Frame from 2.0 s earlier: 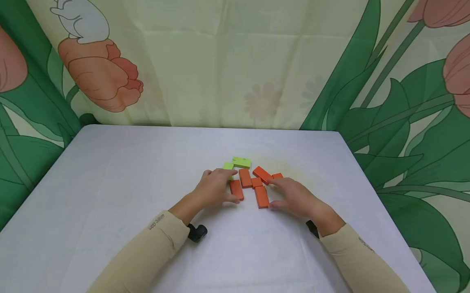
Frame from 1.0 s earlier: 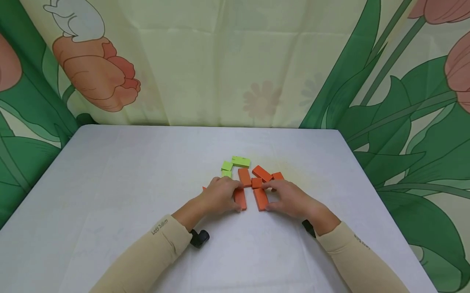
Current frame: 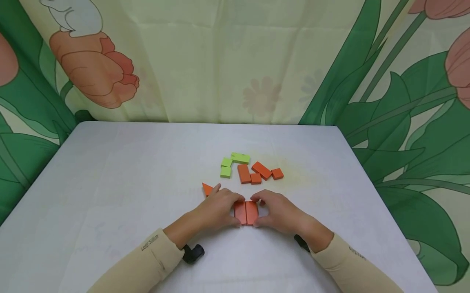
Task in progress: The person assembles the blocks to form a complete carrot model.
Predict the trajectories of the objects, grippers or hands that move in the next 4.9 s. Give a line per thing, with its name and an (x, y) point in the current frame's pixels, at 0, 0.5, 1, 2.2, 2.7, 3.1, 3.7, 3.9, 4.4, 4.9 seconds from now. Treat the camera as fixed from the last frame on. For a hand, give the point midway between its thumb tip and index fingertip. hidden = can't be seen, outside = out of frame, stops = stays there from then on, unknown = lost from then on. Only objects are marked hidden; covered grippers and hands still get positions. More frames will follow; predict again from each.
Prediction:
orange rectangular block: (240, 212) (240, 213) (240, 213) (240, 213) (241, 213) (243, 213) (249, 214) stops
orange rectangular block: (261, 170) (261, 170) (261, 170) (270, 202) (268, 212) (265, 212) (270, 213) stops
orange triangular block: (207, 189) (207, 189) (207, 189) (207, 189) (215, 189) stops
left hand: (245, 213) (245, 215) (245, 214) (245, 214) (245, 215) (248, 216) (254, 217) stops
right hand: (254, 213) (269, 185) (270, 183) (273, 202) (272, 212) (268, 212) (273, 212) (274, 213) (275, 213) (262, 179)

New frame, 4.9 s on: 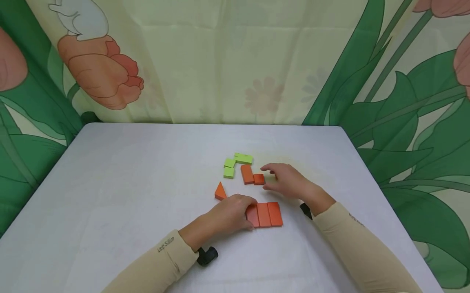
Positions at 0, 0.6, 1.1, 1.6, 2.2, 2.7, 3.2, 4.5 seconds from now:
orange rectangular block: (247, 174) (247, 175) (246, 174) (267, 175) (289, 208) (286, 212) (286, 213) (287, 234)
right hand: (265, 180) (251, 173) (249, 173) (271, 175) (292, 208) (291, 212) (289, 213) (297, 227)

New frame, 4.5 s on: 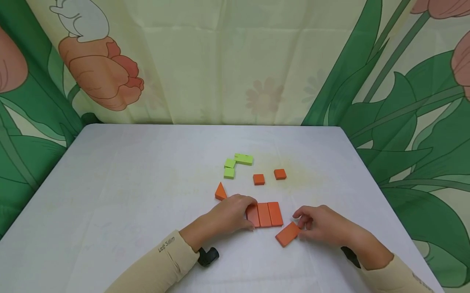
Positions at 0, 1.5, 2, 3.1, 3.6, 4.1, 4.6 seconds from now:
orange rectangular block: (253, 215) (259, 211) (260, 208) stops
orange rectangular block: (264, 214) (270, 209) stops
orange rectangular block: (275, 213) (280, 207) stops
orange rectangular block: (288, 234) (279, 243) stops
left hand: (258, 217) (265, 211) (265, 209) (266, 206) (245, 169) (244, 159) (244, 162)
right hand: (298, 227) (289, 209) (287, 206) (282, 204) (286, 205) stops

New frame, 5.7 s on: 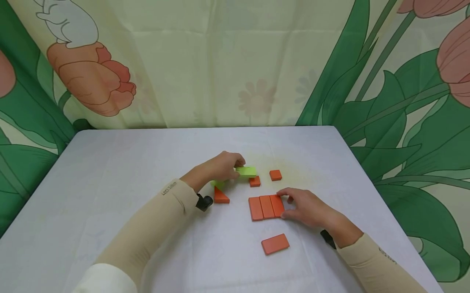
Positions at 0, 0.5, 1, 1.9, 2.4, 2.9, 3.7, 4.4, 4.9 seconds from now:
green rectangular block: (247, 172) (252, 186) (255, 180) (264, 190) stops
orange square block: (255, 181) (255, 178) (255, 171) stops
left hand: (244, 171) (249, 184) (253, 178) (262, 189) (262, 190) (244, 176) (216, 180) (219, 180) (217, 176)

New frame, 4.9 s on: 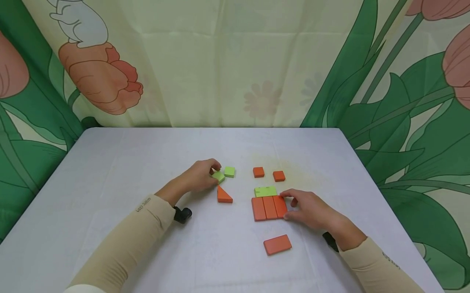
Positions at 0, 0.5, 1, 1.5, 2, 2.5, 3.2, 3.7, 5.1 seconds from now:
green square block: (218, 176) (241, 173) (251, 180) (252, 184) stops
green square block: (229, 172) (229, 172) (229, 172) (229, 172) (229, 172) (230, 172) (232, 170) (248, 170) (278, 183)
left hand: (221, 175) (244, 173) (256, 180) (255, 183) (244, 171) (232, 171) (234, 170) (248, 171) (279, 179)

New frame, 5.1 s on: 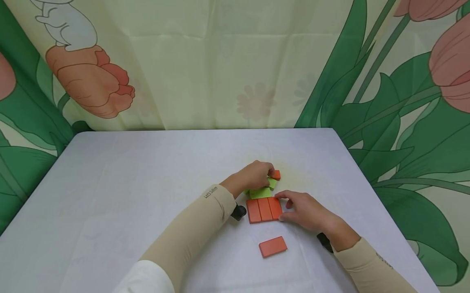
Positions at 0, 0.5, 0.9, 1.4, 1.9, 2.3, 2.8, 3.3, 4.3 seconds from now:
left hand: (273, 180) (273, 180) (260, 176) (249, 187) (254, 195) (255, 198) stops
right hand: (279, 209) (279, 208) (279, 208) (279, 208) (279, 208) (283, 189) (279, 172) (281, 173) (288, 180)

